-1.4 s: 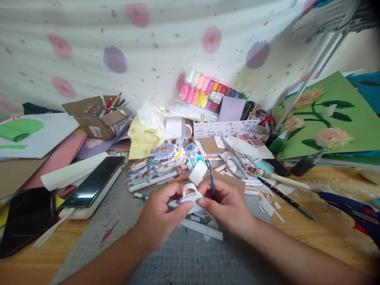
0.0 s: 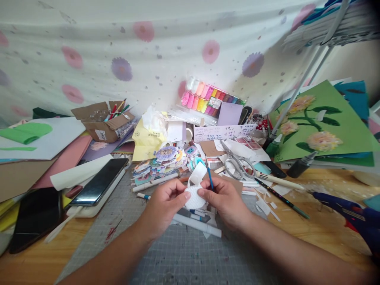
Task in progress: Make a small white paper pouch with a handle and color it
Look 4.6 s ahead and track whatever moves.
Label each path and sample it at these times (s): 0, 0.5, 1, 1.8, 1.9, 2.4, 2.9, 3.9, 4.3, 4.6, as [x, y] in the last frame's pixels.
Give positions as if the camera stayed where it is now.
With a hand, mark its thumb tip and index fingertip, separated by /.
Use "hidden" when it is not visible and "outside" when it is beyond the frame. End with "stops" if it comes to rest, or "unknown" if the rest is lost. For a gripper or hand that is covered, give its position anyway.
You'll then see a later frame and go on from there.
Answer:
small white paper pouch with handle: [195, 197] [192, 190] [190, 185] [130, 226] [125, 225] [169, 244] [183, 255] stops
thin blue paintbrush: [210, 174] [208, 175] [211, 172] [215, 165] [217, 166] [227, 173] [206, 206] [206, 205] [207, 205] [209, 213]
left hand: [192, 192]/[186, 199] [187, 186]/[184, 192] [187, 186]/[184, 192] [122, 234]/[114, 246] [117, 238]/[115, 246] [167, 258]/[159, 269] [172, 227]/[171, 218] [166, 213]/[169, 222] [170, 215]/[171, 220] [166, 215]/[171, 221]
right hand: [198, 191]/[202, 193] [197, 188]/[202, 191] [204, 174]/[201, 181] [207, 165]/[204, 161] [207, 166]/[203, 162] [216, 168]/[209, 169] [208, 206]/[207, 204] [197, 207]/[194, 204] [197, 207]/[194, 206] [193, 214]/[190, 215]

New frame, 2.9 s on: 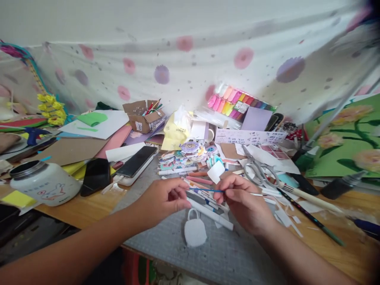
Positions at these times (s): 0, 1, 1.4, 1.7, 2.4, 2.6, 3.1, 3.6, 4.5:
thin blue paintbrush: [222, 192] [227, 197] [228, 198] [229, 205] [228, 201] [226, 197] [226, 196] [154, 150] [156, 171]
left hand: [190, 204]/[189, 198] [185, 194]/[187, 201] [188, 195]/[189, 200] [184, 196]/[188, 202] [184, 196]/[189, 201] [186, 195]/[190, 198] [187, 198]/[190, 200] [142, 164]/[139, 175] unknown
right hand: [224, 192]/[224, 191] [213, 194]/[210, 191] [213, 193]/[210, 193] [209, 198]/[206, 199] [210, 195]/[209, 195] [213, 192]/[211, 192] [214, 190]/[212, 192] [223, 182]/[217, 179] [230, 177]/[226, 175]

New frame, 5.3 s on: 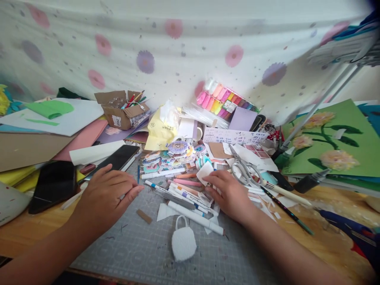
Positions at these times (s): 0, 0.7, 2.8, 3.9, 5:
small white paper strip: hidden hidden hidden [231, 182] [185, 219]
white paper sheet: [248, 154] [248, 154] [239, 146] [236, 160] [236, 160]
left hand: [139, 187]/[136, 193] [132, 181]/[138, 177] [150, 195]/[152, 184] [149, 197]/[153, 193] [173, 202]/[177, 205]
right hand: [209, 187]/[202, 181] [196, 194]/[198, 176] [251, 158]/[250, 147] [229, 171]/[228, 172] [187, 225]/[192, 202]

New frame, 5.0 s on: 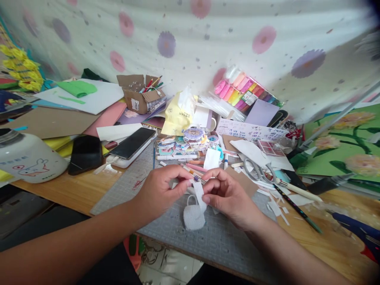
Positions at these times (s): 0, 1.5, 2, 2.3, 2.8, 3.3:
left hand: [189, 180]/[192, 183] [199, 185]/[201, 186] [200, 193]/[201, 201] [200, 185]/[202, 204] [199, 185]/[202, 199] [199, 192]/[197, 204]
right hand: [202, 199]/[206, 182] [206, 185]/[206, 188] [207, 182]/[206, 190] [204, 188]/[207, 194] stops

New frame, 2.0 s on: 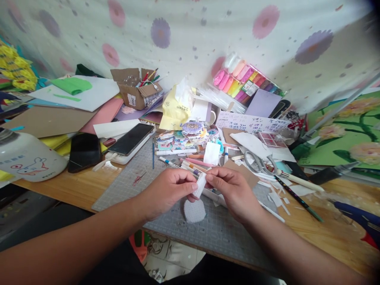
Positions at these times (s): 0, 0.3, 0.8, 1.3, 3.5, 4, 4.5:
small white paper strip: [199, 185] [199, 191] [200, 190] [200, 190] [189, 172] [175, 159] [165, 147]
large silver scissors: [255, 161] [255, 161] [255, 161] [255, 161] [255, 161] [254, 152] [261, 135]
white paper sheet: [251, 143] [251, 143] [251, 143] [251, 143] [251, 143] [251, 143] [247, 100]
left hand: [199, 186]/[199, 194] [198, 178]/[200, 197] [197, 179]/[201, 193] [198, 185]/[196, 197] [186, 175]/[185, 190] [174, 161]/[173, 174] [165, 152]/[164, 155]
right hand: [205, 176]/[205, 183] [202, 181]/[205, 187] [202, 181]/[208, 186] [202, 181]/[207, 185] [295, 190]/[287, 186] [257, 145]/[258, 142] [279, 125]/[244, 137]

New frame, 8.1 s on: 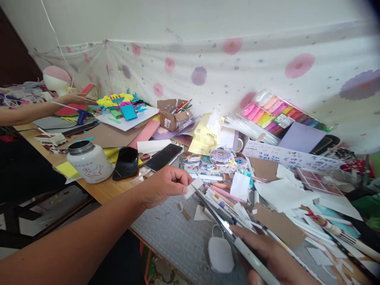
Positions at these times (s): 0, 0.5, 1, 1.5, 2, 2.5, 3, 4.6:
small white paper strip: [193, 188] [194, 188] [192, 188] [189, 193] [192, 180] [197, 181] [197, 193] hidden
large silver scissors: [227, 230] [228, 229] [227, 230] [284, 189] [281, 201] stops
left hand: [189, 193]/[183, 194] [191, 193]/[189, 180] [193, 194]/[197, 187] [194, 192]/[196, 191] [195, 176]/[194, 179] [197, 174]/[196, 177] [199, 191]/[197, 193] unknown
right hand: [240, 277]/[218, 235] [239, 273]/[222, 244] [243, 274]/[222, 254] [284, 201]/[285, 186] [284, 195]/[283, 185] [196, 195]/[197, 201] [295, 188]/[293, 175] [270, 220]/[261, 211]

